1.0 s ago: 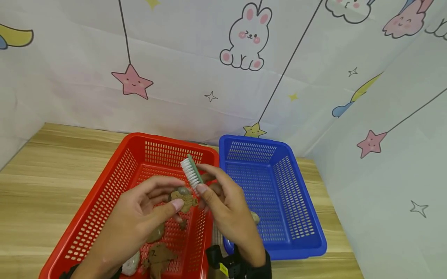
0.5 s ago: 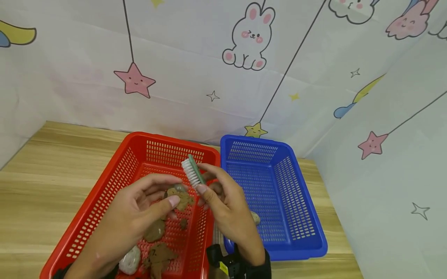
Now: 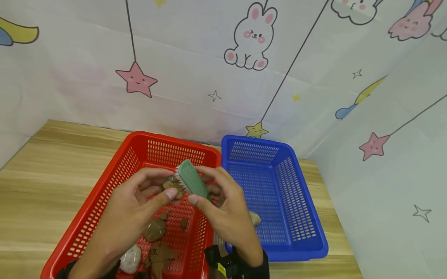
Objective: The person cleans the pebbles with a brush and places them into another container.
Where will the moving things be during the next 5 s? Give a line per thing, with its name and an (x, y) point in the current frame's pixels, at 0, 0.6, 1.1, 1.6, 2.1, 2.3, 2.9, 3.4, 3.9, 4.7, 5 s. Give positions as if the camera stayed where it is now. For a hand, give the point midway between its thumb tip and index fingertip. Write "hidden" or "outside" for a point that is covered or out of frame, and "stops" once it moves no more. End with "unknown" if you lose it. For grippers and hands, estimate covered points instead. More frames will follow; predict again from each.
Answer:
green scrub brush: (191, 180) (187, 181) (193, 178) (189, 182) (193, 179) (198, 174) (195, 177) (210, 168) (195, 176) (191, 181) (191, 181)
right hand: (190, 180) (185, 182) (187, 177) (186, 182) (189, 179) (192, 176) (192, 175) (203, 168) (192, 176) (187, 178) (189, 179)

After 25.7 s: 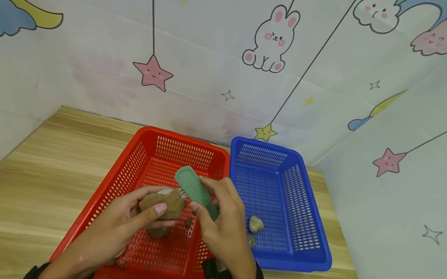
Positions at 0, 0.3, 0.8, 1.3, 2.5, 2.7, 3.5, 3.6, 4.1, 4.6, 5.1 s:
green scrub brush: (193, 188) (200, 189) (205, 184) (215, 177) (191, 195) (212, 182) (208, 185) (195, 192) (198, 188) (200, 187) (187, 195)
white pebble: (163, 198) (163, 196) (169, 207) (166, 198) (164, 199) (165, 196) (164, 197) (166, 197) (172, 202) (174, 206) (173, 209)
brown mud clump: (163, 205) (164, 202) (166, 214) (166, 206) (163, 206) (166, 203) (157, 200) (158, 200) (162, 201) (163, 204) (165, 204)
left hand: (167, 196) (167, 194) (170, 203) (169, 197) (167, 192) (166, 191) (164, 190) (166, 189) (170, 196) (175, 204) (174, 204)
right hand: (192, 188) (194, 190) (201, 184) (218, 177) (191, 194) (202, 187) (201, 187) (194, 192) (192, 191) (194, 191) (187, 197)

